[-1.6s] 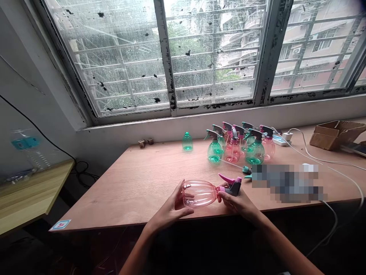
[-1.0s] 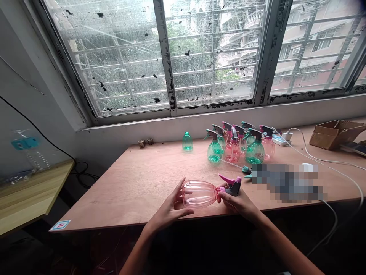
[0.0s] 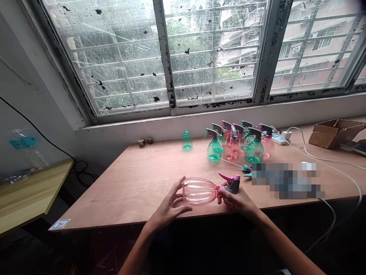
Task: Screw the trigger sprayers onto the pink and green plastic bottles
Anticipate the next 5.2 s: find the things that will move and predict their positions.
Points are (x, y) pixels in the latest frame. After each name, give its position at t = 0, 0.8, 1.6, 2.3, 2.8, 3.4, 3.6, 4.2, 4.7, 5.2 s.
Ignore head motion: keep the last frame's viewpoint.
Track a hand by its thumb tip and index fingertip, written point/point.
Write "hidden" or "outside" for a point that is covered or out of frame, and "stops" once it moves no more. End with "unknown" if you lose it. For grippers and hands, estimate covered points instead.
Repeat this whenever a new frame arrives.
pink spray bottle with trigger sprayer: (205, 191) (204, 192) (198, 211) (198, 201) (214, 169) (219, 158) stops
green plastic bottle: (187, 141) (187, 141) (187, 141) (187, 141) (187, 141) (187, 141) (187, 141) (187, 141) (182, 154) (181, 194)
green and gray trigger sprayer: (249, 171) (249, 171) (249, 171) (249, 171) (249, 171) (249, 171) (249, 171) (245, 168) (243, 194) (248, 207)
left hand: (190, 207)/(184, 177) (190, 208)/(185, 178) (171, 191)/(182, 185) (173, 198)/(179, 187) (189, 196)/(188, 183) (195, 182)/(192, 174) (187, 159)/(185, 155) (189, 141)/(185, 139) (181, 155)/(178, 151) (185, 206)/(175, 184)
right hand: (218, 189)/(220, 192) (219, 186)/(222, 198) (211, 217)/(212, 213) (214, 196)/(219, 210) (210, 159)/(218, 161) (216, 150)/(225, 156) (218, 150)/(227, 155) (247, 175)/(244, 172) (243, 194)/(238, 187) (251, 219)/(241, 204)

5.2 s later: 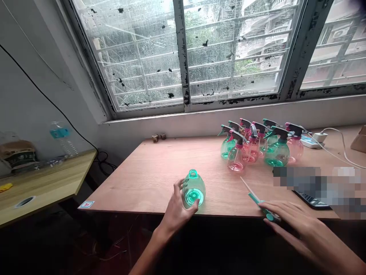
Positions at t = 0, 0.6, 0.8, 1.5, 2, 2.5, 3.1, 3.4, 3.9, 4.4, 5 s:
green plastic bottle: (194, 189) (198, 183) (201, 185) (210, 193) (207, 189) (208, 188) (211, 188) (211, 189) (211, 191) stops
green and gray trigger sprayer: (268, 212) (260, 178) (276, 180) (267, 191) (237, 181) (242, 184) (246, 183) (246, 184) (247, 184) (247, 187) (247, 187)
left hand: (197, 201)/(187, 178) (201, 196)/(192, 173) (202, 199)/(195, 175) (208, 212)/(201, 176) (206, 206)/(197, 175) (205, 205)/(198, 175) (207, 206)/(197, 172) (201, 198)/(199, 176) (201, 199)/(198, 175) (200, 200)/(197, 175) (202, 210)/(196, 174)
right hand: (270, 225)/(259, 208) (266, 160)/(266, 160) (278, 163)/(276, 162) (256, 169)/(257, 174) (234, 183)/(229, 182) (227, 193)/(229, 187) (231, 188)/(234, 186) (231, 190)/(234, 187) (235, 188)/(232, 188) (229, 191)/(229, 188) (229, 190)/(229, 188)

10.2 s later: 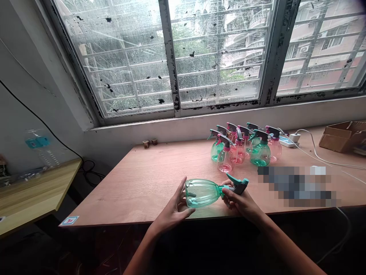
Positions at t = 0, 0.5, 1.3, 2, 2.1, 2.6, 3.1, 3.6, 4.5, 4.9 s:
left hand: (195, 210)/(185, 177) (196, 212)/(185, 178) (195, 209)/(188, 180) (196, 212)/(186, 177) (196, 212)/(188, 179) (197, 212)/(186, 178) (196, 212)/(186, 178) (196, 213)/(186, 178) (196, 213)/(188, 179) (194, 207)/(191, 182)

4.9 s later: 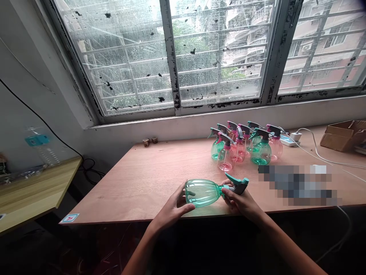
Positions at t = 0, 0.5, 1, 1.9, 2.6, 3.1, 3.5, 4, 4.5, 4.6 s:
left hand: (194, 205)/(192, 181) (196, 209)/(193, 181) (196, 215)/(189, 179) (196, 214)/(190, 180) (196, 211)/(188, 177) (195, 208)/(190, 180) (197, 211)/(188, 178) stops

